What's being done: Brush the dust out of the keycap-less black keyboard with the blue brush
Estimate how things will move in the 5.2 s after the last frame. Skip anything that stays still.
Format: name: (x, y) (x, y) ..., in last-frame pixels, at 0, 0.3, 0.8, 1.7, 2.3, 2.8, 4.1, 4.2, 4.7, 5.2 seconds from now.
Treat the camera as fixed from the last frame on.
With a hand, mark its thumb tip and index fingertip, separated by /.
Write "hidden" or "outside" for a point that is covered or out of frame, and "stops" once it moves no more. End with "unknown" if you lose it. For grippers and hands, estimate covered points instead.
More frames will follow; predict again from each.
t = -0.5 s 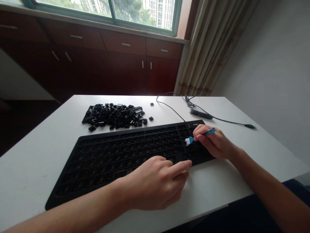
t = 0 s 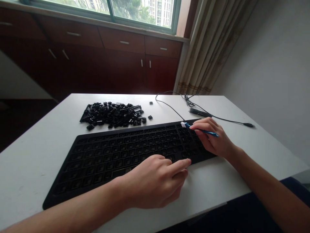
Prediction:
blue brush with white bristles: (200, 129) (200, 130) (201, 133) (206, 123) (206, 119) (201, 128) (198, 118) (199, 118) (199, 119) (205, 116)
right hand: (197, 133)/(191, 129) (198, 133)/(193, 132) (199, 135)/(197, 137) (202, 123)/(196, 122) (202, 122)/(196, 119) (200, 121)/(194, 130) (197, 122)/(195, 118) (198, 121)/(195, 117) (200, 116)/(197, 114) (204, 117)/(199, 115)

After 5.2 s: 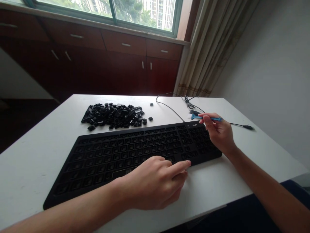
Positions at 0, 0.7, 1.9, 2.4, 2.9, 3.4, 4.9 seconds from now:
blue brush with white bristles: (205, 118) (202, 124) (211, 119) (215, 119) (214, 119) (212, 122) (215, 130)
right hand: (204, 119)/(199, 117) (201, 121)/(201, 127) (209, 115)/(209, 122) (212, 115)/(211, 123) (214, 114)/(211, 123) (212, 116)/(209, 125) (213, 121)/(211, 133)

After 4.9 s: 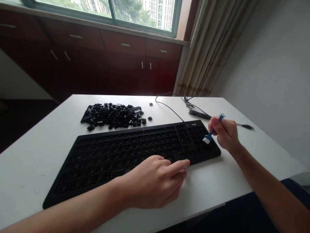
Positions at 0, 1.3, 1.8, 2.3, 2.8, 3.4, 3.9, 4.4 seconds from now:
blue brush with white bristles: (214, 129) (208, 136) (209, 138) (209, 137) (218, 152) (247, 143) (229, 146) (227, 139)
right hand: (211, 121)/(209, 132) (202, 131)/(207, 143) (205, 128)/(210, 142) (204, 128)/(209, 143) (223, 144)/(217, 151) (239, 142)/(235, 141) (228, 144)/(223, 145) (223, 137)/(222, 145)

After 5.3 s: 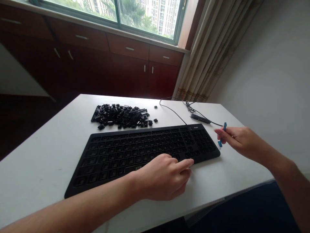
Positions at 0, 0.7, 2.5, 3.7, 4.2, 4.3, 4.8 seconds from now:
blue brush with white bristles: (222, 135) (223, 140) (214, 147) (199, 125) (191, 116) (188, 119) (187, 123)
left hand: (185, 181)/(186, 174) (185, 180)/(186, 173) (186, 182)/(188, 174) (119, 133)/(126, 133) (100, 121)/(89, 136) (101, 122)/(91, 136) (105, 123)/(92, 136)
right hand: (218, 133)/(221, 141) (220, 138)/(218, 144) (212, 148)/(214, 153) (190, 120)/(196, 130) (194, 112)/(186, 119) (192, 114)/(185, 122) (186, 122)/(185, 126)

